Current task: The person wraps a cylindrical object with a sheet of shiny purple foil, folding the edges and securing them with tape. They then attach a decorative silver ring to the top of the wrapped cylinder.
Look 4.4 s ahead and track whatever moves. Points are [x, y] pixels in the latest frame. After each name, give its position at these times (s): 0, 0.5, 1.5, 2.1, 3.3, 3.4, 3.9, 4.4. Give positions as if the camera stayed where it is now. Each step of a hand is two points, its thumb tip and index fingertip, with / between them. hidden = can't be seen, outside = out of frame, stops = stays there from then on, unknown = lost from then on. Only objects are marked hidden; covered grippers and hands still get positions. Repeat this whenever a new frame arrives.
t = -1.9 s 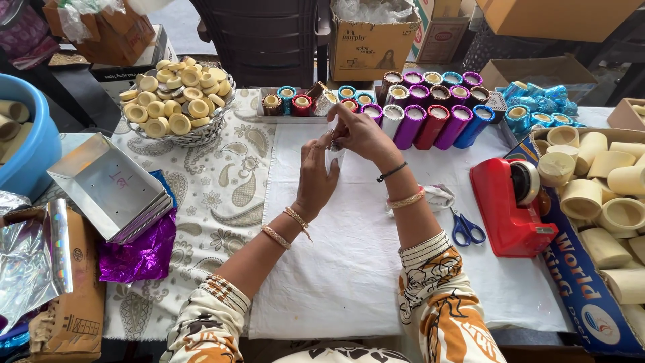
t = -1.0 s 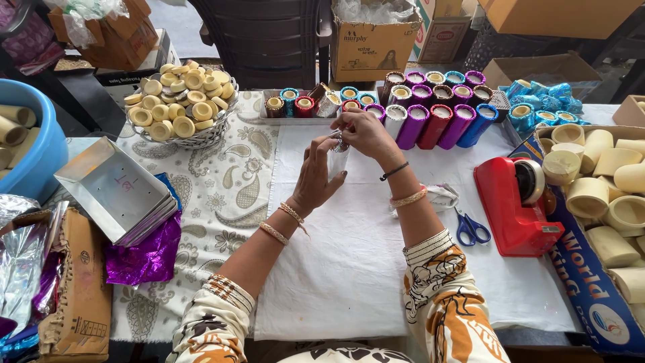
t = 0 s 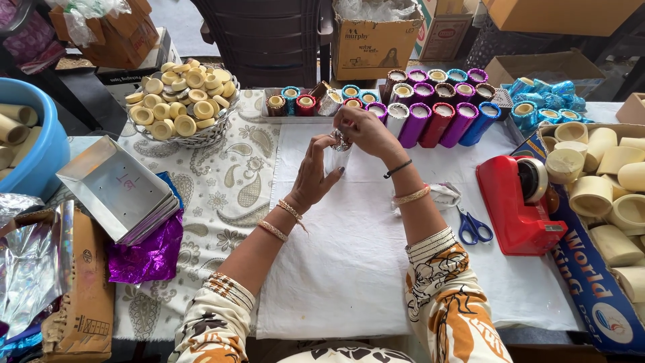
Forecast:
left hand: [341, 168]/[334, 139] [342, 171]/[335, 140] [334, 135]/[332, 126] [335, 136]/[332, 134] [331, 147]/[337, 132] [335, 152]/[338, 134] [339, 161]/[340, 137] [334, 141]/[332, 126]
right hand: [336, 130]/[338, 126] [344, 129]/[342, 121] [337, 139]/[337, 122] [339, 143]/[339, 126] [339, 140]/[340, 135] [340, 140]/[340, 134] [346, 135]/[344, 130] [344, 135]/[340, 129]

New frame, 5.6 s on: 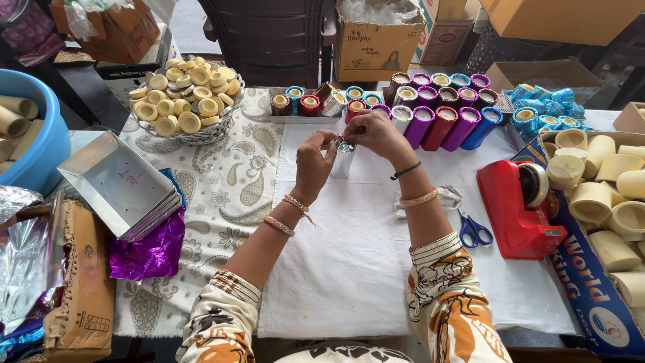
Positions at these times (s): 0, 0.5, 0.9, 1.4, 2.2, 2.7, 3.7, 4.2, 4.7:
left hand: [336, 143]/[335, 136] [337, 142]/[333, 135] [335, 143]/[337, 134] [339, 146]/[342, 136] [340, 146]/[342, 137] [344, 150]/[342, 139] [345, 148]/[345, 141] stops

